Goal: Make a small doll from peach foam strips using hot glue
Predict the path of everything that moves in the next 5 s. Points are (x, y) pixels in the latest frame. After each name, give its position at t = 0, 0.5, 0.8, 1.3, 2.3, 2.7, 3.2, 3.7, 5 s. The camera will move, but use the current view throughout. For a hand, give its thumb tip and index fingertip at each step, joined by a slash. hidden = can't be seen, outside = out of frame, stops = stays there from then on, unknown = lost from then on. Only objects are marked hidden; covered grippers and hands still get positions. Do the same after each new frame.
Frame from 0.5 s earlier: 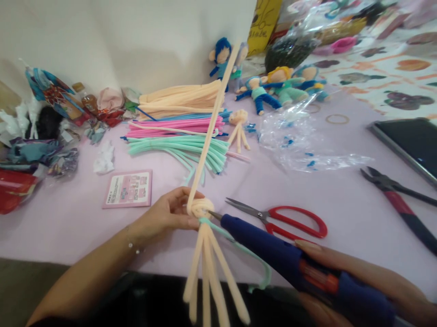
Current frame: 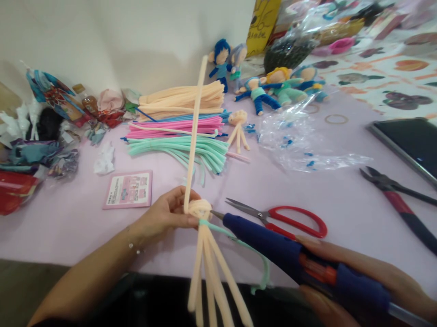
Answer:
blue hot glue gun: hidden hidden (279, 248) (280, 246) (277, 236) (272, 236) (264, 235) hidden (281, 244)
clear glue stick: hidden hidden outside (396, 293) outside (396, 275) (367, 276) hidden (433, 291)
peach doll with long strip and mint tie: (203, 223) (199, 221) (199, 218) (199, 216) (200, 216) (199, 215) (198, 214) (204, 216) (197, 224)

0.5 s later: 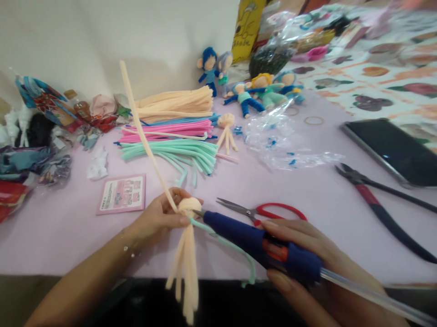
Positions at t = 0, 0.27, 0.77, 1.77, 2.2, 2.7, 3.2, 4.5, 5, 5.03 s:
blue hot glue gun: hidden (261, 241) (264, 240) (261, 230) (257, 231) (249, 230) hidden (264, 238) (269, 232) (267, 230)
clear glue stick: hidden (402, 291) (359, 274) (389, 263) (358, 258) (335, 261) hidden (386, 270) (410, 253) (416, 255)
peach doll with long strip and mint tie: (190, 221) (190, 218) (190, 216) (191, 216) (191, 214) (190, 214) (195, 216) (188, 224) (176, 223) (175, 223)
left hand: (190, 222)/(187, 198) (192, 224)/(188, 196) (192, 224)/(187, 194) (194, 221)/(187, 196) (194, 221)/(187, 196) (194, 219)/(187, 196) (190, 219)/(195, 201) (195, 224)/(184, 206) (185, 223)/(176, 205) (184, 224)/(175, 206)

